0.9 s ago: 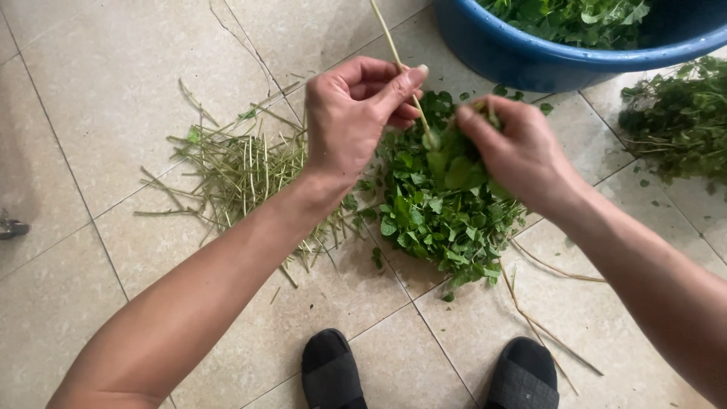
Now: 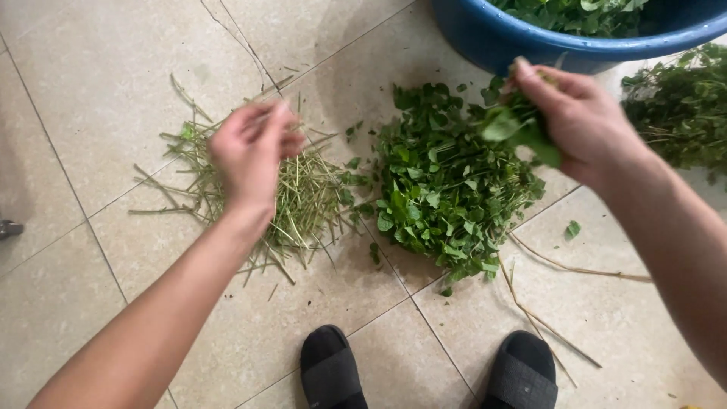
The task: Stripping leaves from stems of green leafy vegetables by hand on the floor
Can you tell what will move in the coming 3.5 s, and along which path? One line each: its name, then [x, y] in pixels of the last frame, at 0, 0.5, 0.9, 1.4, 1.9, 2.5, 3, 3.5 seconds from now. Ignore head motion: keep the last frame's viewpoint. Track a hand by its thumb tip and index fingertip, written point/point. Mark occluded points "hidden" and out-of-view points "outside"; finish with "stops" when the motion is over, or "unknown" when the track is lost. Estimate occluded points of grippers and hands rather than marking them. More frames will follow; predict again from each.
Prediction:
handful of green leaves: [520, 123] [568, 110] [580, 138] [557, 157] [497, 153] [492, 181] [502, 163] [491, 165]
leafy green sprig: hidden hidden hidden [454, 93] [443, 109] [428, 157] [434, 172] [452, 177]
left hand: [284, 107]/[283, 102] [402, 149]/[407, 145] [428, 127]/[440, 134] [441, 115]/[439, 111] [433, 140]/[435, 128] [452, 112]/[451, 97] [439, 89]/[430, 86] [446, 84]/[439, 80]
right hand: [524, 71]/[503, 90] [580, 59]/[564, 72] [573, 91]/[565, 94] [535, 100]/[526, 122] [460, 85]/[464, 108] [451, 140]/[445, 150] [463, 108]/[445, 104] [447, 123]/[438, 128]

